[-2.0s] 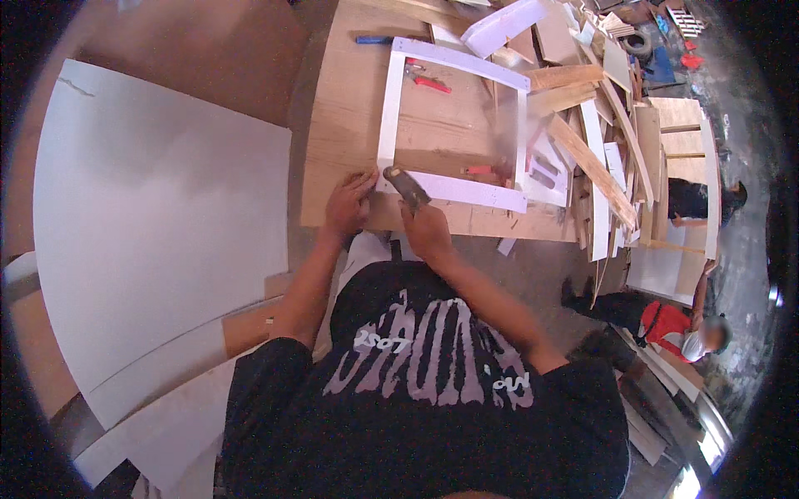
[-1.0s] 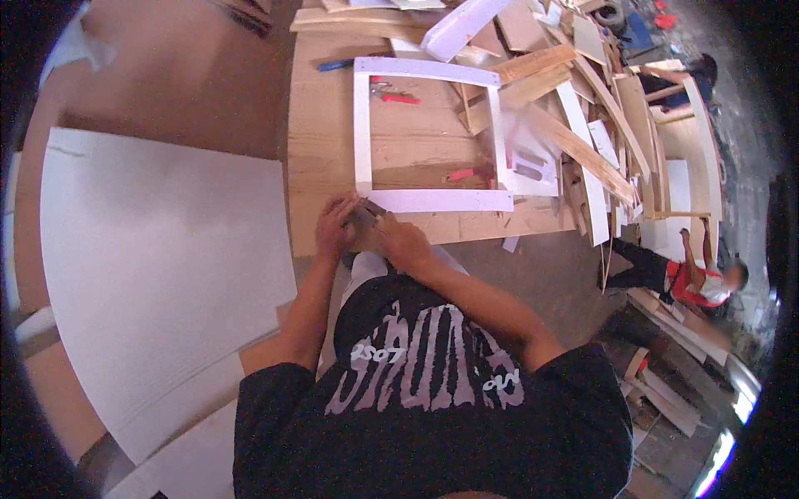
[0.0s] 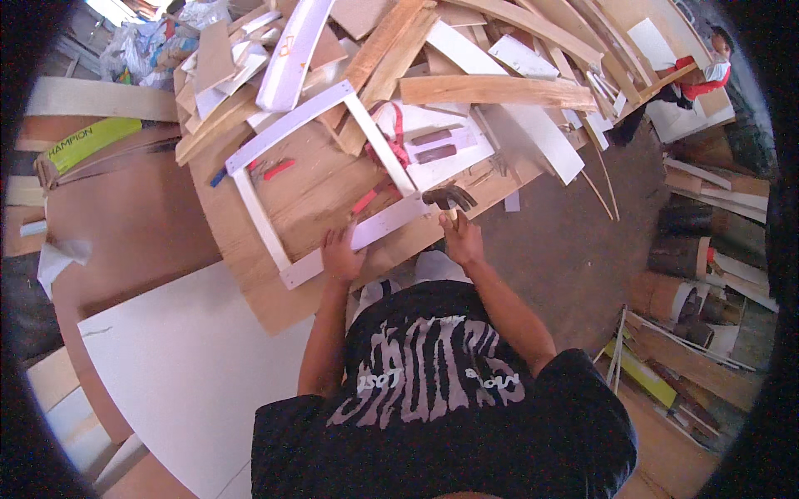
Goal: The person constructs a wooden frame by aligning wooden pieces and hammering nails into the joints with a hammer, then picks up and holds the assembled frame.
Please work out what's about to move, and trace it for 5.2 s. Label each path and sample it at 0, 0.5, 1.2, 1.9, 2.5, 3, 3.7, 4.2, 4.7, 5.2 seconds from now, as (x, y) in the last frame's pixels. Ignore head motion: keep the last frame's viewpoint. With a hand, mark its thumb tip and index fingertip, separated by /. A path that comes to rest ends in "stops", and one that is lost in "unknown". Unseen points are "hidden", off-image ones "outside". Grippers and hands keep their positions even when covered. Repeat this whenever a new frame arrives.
white wooden frame: (322, 181) (334, 177) (338, 172) (297, 198) (293, 208) (292, 233) (295, 226) stops
claw hammer: (449, 210) (468, 184) (457, 180) (471, 179) stops
small metal nail: hidden hidden hidden (491, 169) (497, 170) (456, 209) (395, 219) (390, 244) (386, 249) (382, 249)
left hand: (369, 247)/(350, 219) (402, 230)/(385, 203) (410, 204)/(388, 175) (380, 226)/(355, 201) (387, 243)/(359, 216) (395, 270)/(365, 239) (391, 263)/(367, 230) (380, 266)/(374, 242) (389, 259)/(385, 249) (385, 254)/(381, 251)
right hand: (441, 215)/(450, 215) (468, 195)/(473, 180) (457, 191)/(452, 177) (487, 172)/(490, 170) (490, 175)/(494, 172) (454, 208)/(458, 205) (391, 226)/(394, 218) (394, 244)/(395, 238) (391, 253)/(390, 247) (456, 194)/(471, 171)

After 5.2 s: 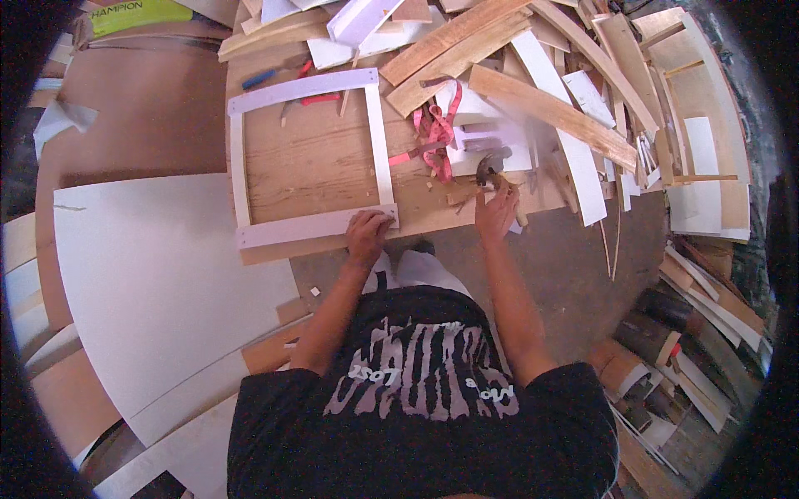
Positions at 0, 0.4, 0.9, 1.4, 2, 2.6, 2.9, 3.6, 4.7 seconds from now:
claw hammer: (501, 181) (497, 176) (457, 214) (419, 232) (424, 235) (426, 228) (426, 227) (427, 238) (410, 236)
left hand: (390, 223)/(388, 219) (389, 221)/(386, 217) (391, 221)/(390, 217) (391, 223)/(389, 216) (392, 225)/(388, 217) (385, 230)/(373, 201) stops
right hand: (479, 191)/(503, 176) (491, 187)/(504, 170) (449, 226)/(455, 214) (408, 247)/(421, 236) (406, 254)/(418, 237) (413, 239)/(425, 229) (412, 241)/(422, 233) (419, 246)/(422, 234) (406, 249)/(409, 228)

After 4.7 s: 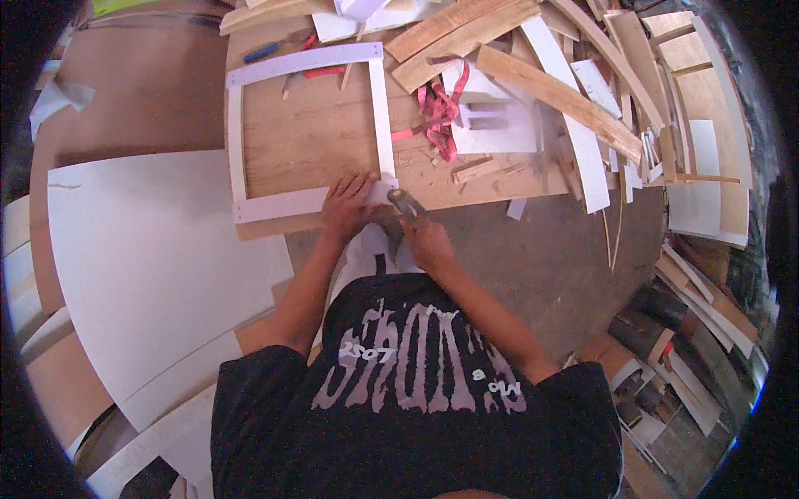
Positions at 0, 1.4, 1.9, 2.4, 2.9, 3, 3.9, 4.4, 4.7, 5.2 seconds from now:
claw hammer: (411, 213) (400, 209) (431, 190) (428, 159) (443, 161) stops
light brown wooden plank: (563, 99) (563, 99) (563, 99) (563, 99) (563, 99) (563, 99) (554, 101) (507, 104) (493, 93) (450, 83)
small white scrap: hidden hidden hidden hidden (456, 136) (502, 133) hidden hidden hidden hidden
left hand: (379, 205)/(371, 174) (379, 208)/(370, 171) (360, 213)/(356, 183) (380, 203)/(373, 175) (430, 163)/(421, 147) (446, 155)/(438, 141) (471, 137)/(463, 128) (415, 163)/(406, 159) (352, 182)/(344, 176) (263, 201)/(246, 198)
right hand: (406, 227)/(410, 205) (392, 221)/(404, 215) (427, 197)/(440, 191) (430, 171)/(431, 154) (458, 146)/(459, 130) (492, 132)/(500, 116) (519, 130)/(527, 93) (477, 135)/(466, 102) (468, 130)/(460, 101) (384, 180)/(404, 159)

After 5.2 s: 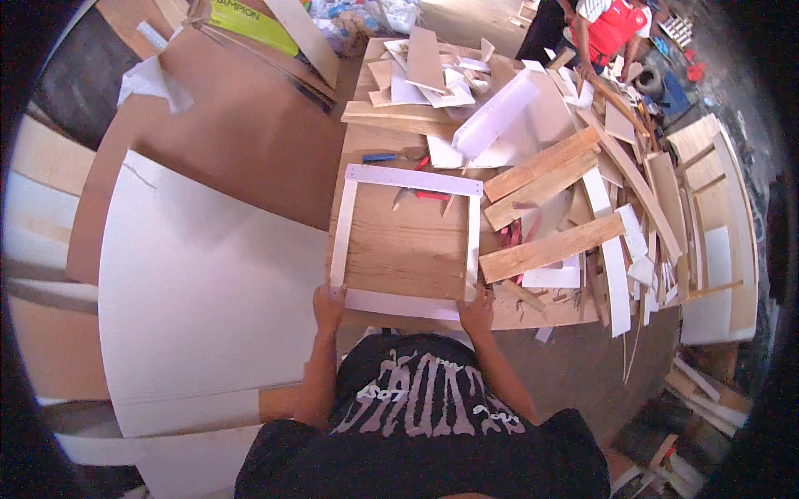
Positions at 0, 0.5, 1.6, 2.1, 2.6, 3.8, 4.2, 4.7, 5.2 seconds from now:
white wooden frame: (407, 240) (402, 234) (389, 231) (398, 225) (399, 228) (407, 199) (396, 219) (395, 251) (398, 256)
left hand: (344, 288)/(327, 280) (310, 268)/(312, 266) (276, 257)/(276, 250) (297, 269)/(290, 260) (294, 258)/(282, 238) (282, 202)/(278, 176) (299, 266)/(289, 242) (309, 302)/(310, 295) (331, 316)/(318, 306)
right hand: (458, 298)/(477, 283) (484, 288)/(491, 283) (493, 289)/(490, 272) (503, 282)/(498, 266) (531, 279)/(517, 265) (555, 220)/(531, 207) (535, 262)/(525, 237) (471, 304)/(482, 292) (449, 315)/(466, 298)

